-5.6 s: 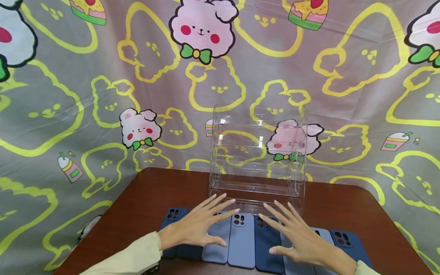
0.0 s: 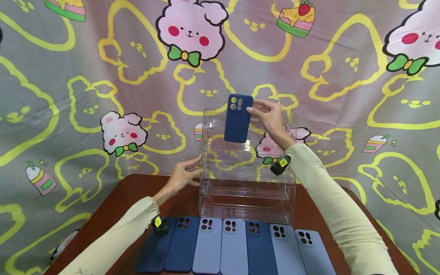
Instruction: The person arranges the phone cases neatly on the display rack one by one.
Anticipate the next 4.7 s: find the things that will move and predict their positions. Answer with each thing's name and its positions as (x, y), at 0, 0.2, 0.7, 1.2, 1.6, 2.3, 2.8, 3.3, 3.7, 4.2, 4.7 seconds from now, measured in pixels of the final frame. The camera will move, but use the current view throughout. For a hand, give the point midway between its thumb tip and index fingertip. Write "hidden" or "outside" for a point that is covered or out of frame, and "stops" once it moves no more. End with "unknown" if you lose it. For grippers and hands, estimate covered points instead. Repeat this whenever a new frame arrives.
dark blue phone case: (239, 118) (229, 121) (216, 126) stops
right hand: (249, 106) (238, 107) (225, 113) (226, 115) (230, 122) (258, 139) (290, 151) (313, 186) (315, 210) (309, 233) (314, 241)

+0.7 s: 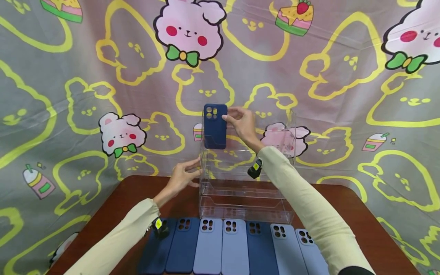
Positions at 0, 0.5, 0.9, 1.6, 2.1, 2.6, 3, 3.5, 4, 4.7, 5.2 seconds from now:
light blue phone case: (313, 255) (313, 255) (313, 255) (313, 255) (313, 255) (313, 255) (313, 255) (313, 255) (316, 256) (321, 253) (324, 249)
right hand: (224, 113) (225, 115) (229, 122) (257, 139) (290, 151) (313, 186) (316, 209) (310, 232) (314, 240) (319, 238) (320, 231)

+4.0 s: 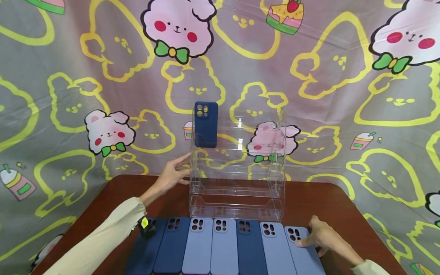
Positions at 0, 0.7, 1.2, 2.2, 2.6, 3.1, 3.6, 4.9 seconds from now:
light blue phone case: (305, 253) (309, 251) (312, 247) (313, 197) (306, 161) (289, 129) (277, 112) (264, 126)
right hand: (303, 237) (307, 236) (309, 228) (320, 177) (319, 144) (304, 113) (290, 97) (275, 113)

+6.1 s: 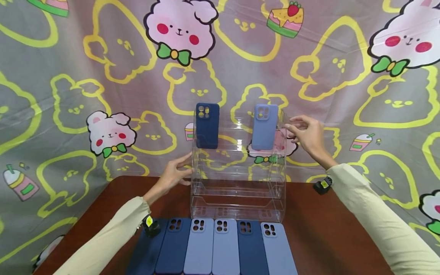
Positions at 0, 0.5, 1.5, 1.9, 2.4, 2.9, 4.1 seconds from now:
light blue phone case: (278, 250) (278, 250) (278, 250) (278, 250) (280, 251) (280, 252) (280, 211)
right hand: (288, 123) (292, 152) (287, 209) (282, 227) (280, 236) (284, 234) (288, 188)

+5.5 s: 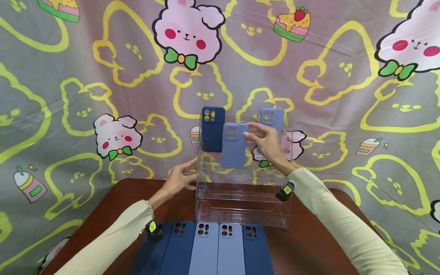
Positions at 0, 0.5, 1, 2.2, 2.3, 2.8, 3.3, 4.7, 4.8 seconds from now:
light blue phone case: (234, 145) (220, 148) (213, 152) stops
right hand: (245, 129) (230, 132) (223, 136) (226, 141) (227, 141) (238, 145) (243, 157) (257, 237) (257, 240)

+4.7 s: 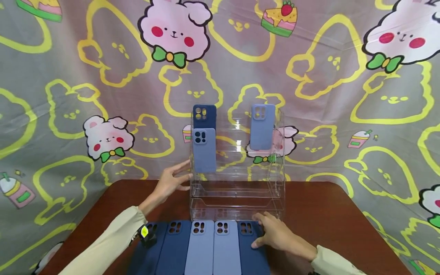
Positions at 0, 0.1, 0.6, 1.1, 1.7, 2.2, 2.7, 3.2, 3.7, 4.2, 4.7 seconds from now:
dark blue phone case: (252, 249) (252, 248) (254, 253) (257, 253) (256, 246) (258, 230) (260, 198) (260, 168) (267, 141) (266, 146) (264, 150)
right hand: (251, 233) (251, 236) (255, 240) (262, 236) (260, 224) (263, 204) (268, 176) (272, 148) (281, 126) (279, 131) (274, 136)

